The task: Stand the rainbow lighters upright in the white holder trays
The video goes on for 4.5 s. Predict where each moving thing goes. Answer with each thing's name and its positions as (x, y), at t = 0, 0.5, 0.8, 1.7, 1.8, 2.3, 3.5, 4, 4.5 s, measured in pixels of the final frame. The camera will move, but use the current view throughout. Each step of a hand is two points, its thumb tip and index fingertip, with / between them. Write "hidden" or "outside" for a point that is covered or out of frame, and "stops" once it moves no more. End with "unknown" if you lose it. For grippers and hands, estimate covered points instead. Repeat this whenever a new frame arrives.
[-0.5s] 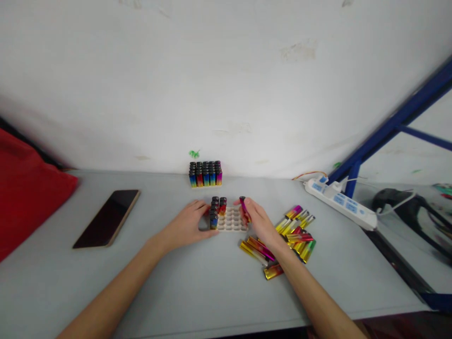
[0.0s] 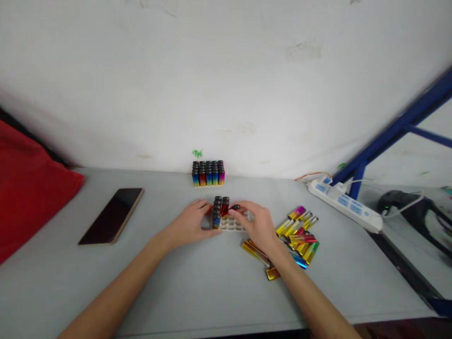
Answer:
magenta and gold lighter: (237, 210) (226, 208) stops
silver and gold lighter: (285, 226) (285, 226) (289, 225) (251, 197) (250, 201) (246, 202) (225, 217) stops
pink-red and gold lighter: (260, 249) (260, 249) (260, 249) (260, 249) (260, 249) (260, 249) (264, 248) (264, 249) (262, 232)
right hand: (229, 211)/(230, 210) (230, 211)/(236, 214) (279, 213)/(284, 215) (243, 192)/(247, 208) (241, 197)/(250, 213) (240, 202)/(242, 212) (258, 254)/(259, 249) (269, 256)/(265, 249) (262, 233)/(263, 228)

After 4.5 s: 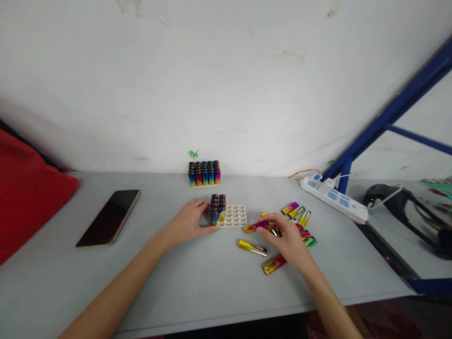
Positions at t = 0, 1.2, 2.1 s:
pink-red and gold lighter: (257, 227) (240, 204) (222, 217)
right hand: (258, 228)/(258, 223) (233, 204)/(236, 213) (216, 225)/(225, 225)

